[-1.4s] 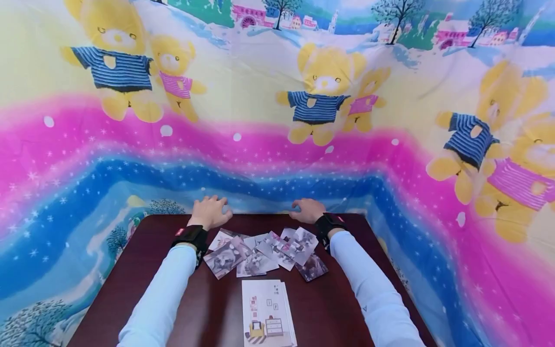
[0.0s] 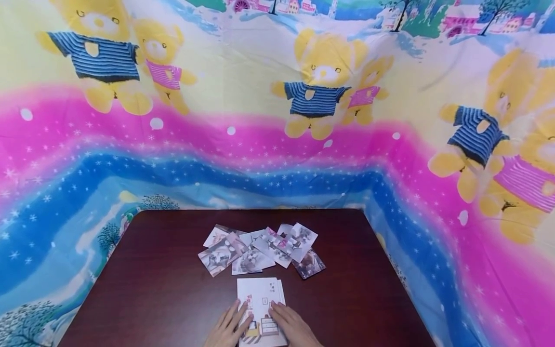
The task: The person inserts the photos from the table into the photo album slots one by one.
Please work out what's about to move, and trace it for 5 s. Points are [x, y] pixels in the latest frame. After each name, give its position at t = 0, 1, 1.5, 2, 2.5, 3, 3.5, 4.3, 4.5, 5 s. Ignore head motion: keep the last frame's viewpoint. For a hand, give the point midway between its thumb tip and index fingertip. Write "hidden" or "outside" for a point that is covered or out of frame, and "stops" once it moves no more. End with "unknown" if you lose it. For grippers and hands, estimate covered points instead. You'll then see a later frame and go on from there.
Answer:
white photo album: [262, 312] [263, 308] [262, 312] [241, 312] stops
left hand: [253, 335] [257, 324] [243, 319] [200, 316] [189, 330] unknown
right hand: [270, 331] [276, 317] [247, 310] [220, 332] [228, 336] [253, 332] [264, 333] stops

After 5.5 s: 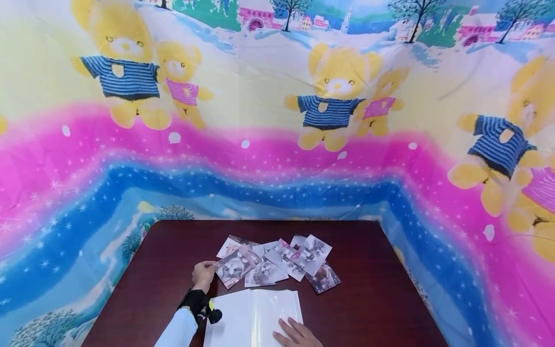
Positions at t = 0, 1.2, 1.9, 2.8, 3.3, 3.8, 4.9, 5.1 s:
pinkish photo of a gray and white pet: [237, 266] [246, 279] [255, 283] [259, 286] [264, 294] [273, 272] [271, 259] [273, 256]
left hand: [214, 266] [222, 268] [228, 271] [250, 288] [254, 291] [254, 290] [277, 288] [276, 285]
right hand: outside [280, 281] [274, 281] [276, 285] [277, 289] [288, 270] [287, 260] [286, 259]

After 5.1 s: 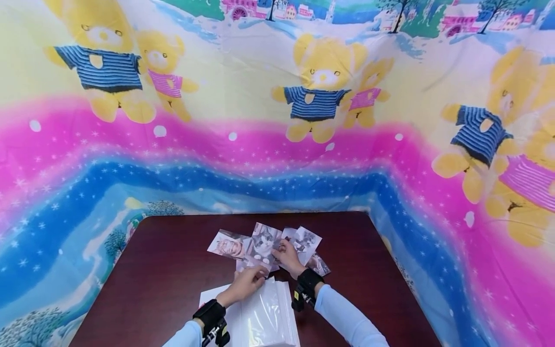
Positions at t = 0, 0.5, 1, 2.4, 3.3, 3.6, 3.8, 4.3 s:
pinkish photo of a gray and white pet: [263, 249] [263, 256] [263, 257] [259, 261] [259, 271] [259, 273] [259, 275] [259, 282]
left hand: [266, 277] [266, 276] [256, 276] [248, 278] [243, 270] stops
right hand: [276, 252] [278, 257] [279, 258] [269, 256] [270, 260] [270, 256] [270, 260] [269, 261]

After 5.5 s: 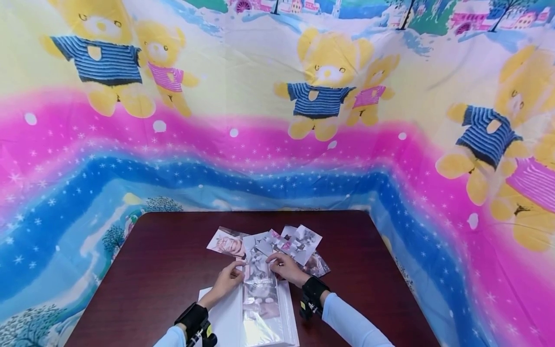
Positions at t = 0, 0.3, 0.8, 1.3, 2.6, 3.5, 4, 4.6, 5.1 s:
pinkish photo of a gray and white pet: [260, 289] [260, 294] [260, 299] [261, 303] [261, 309] [249, 307] hidden hidden hidden
left hand: [244, 272] [245, 274] [244, 277] [245, 280] [243, 278] [246, 277] [225, 274] [206, 286] [208, 298]
right hand: [268, 267] [269, 269] [269, 273] [268, 277] [267, 276] [253, 272] [233, 287] [233, 303] [234, 309]

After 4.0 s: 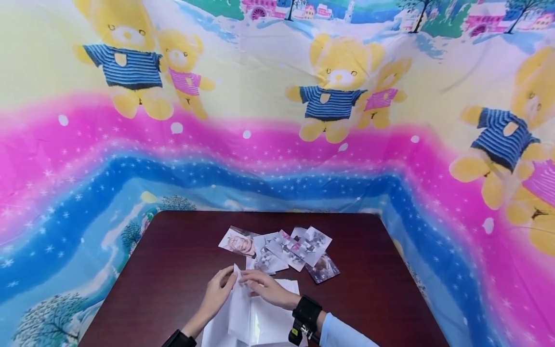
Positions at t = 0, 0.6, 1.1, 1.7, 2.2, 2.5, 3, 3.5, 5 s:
pale gray and white photo: [269, 255] [269, 255] [269, 255] [269, 255] [269, 255] [269, 255] [269, 255] [272, 253] [257, 272]
left hand: [236, 271] [218, 282] [219, 294] [231, 289] [252, 270] [255, 263] [258, 262] [261, 262] [241, 273]
right hand: [244, 283] [243, 299] [244, 305] [261, 283] [281, 275] [280, 276] [280, 275] [280, 275] [273, 276]

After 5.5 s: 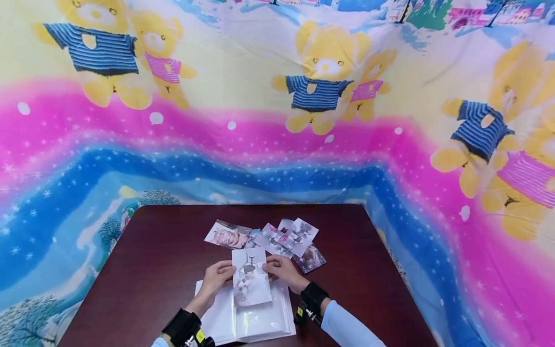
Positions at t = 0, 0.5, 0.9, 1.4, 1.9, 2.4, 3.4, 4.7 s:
pale gray and white photo: [251, 277] [264, 260] [269, 248] [263, 247] [261, 243] [262, 248] [262, 252] [258, 259]
left hand: [234, 267] [237, 274] [258, 293] [264, 300] [264, 300] [263, 301] [264, 299] [265, 305]
right hand: [263, 266] [277, 251] [284, 242] [278, 243] [276, 242] [277, 246] [279, 249] [267, 241]

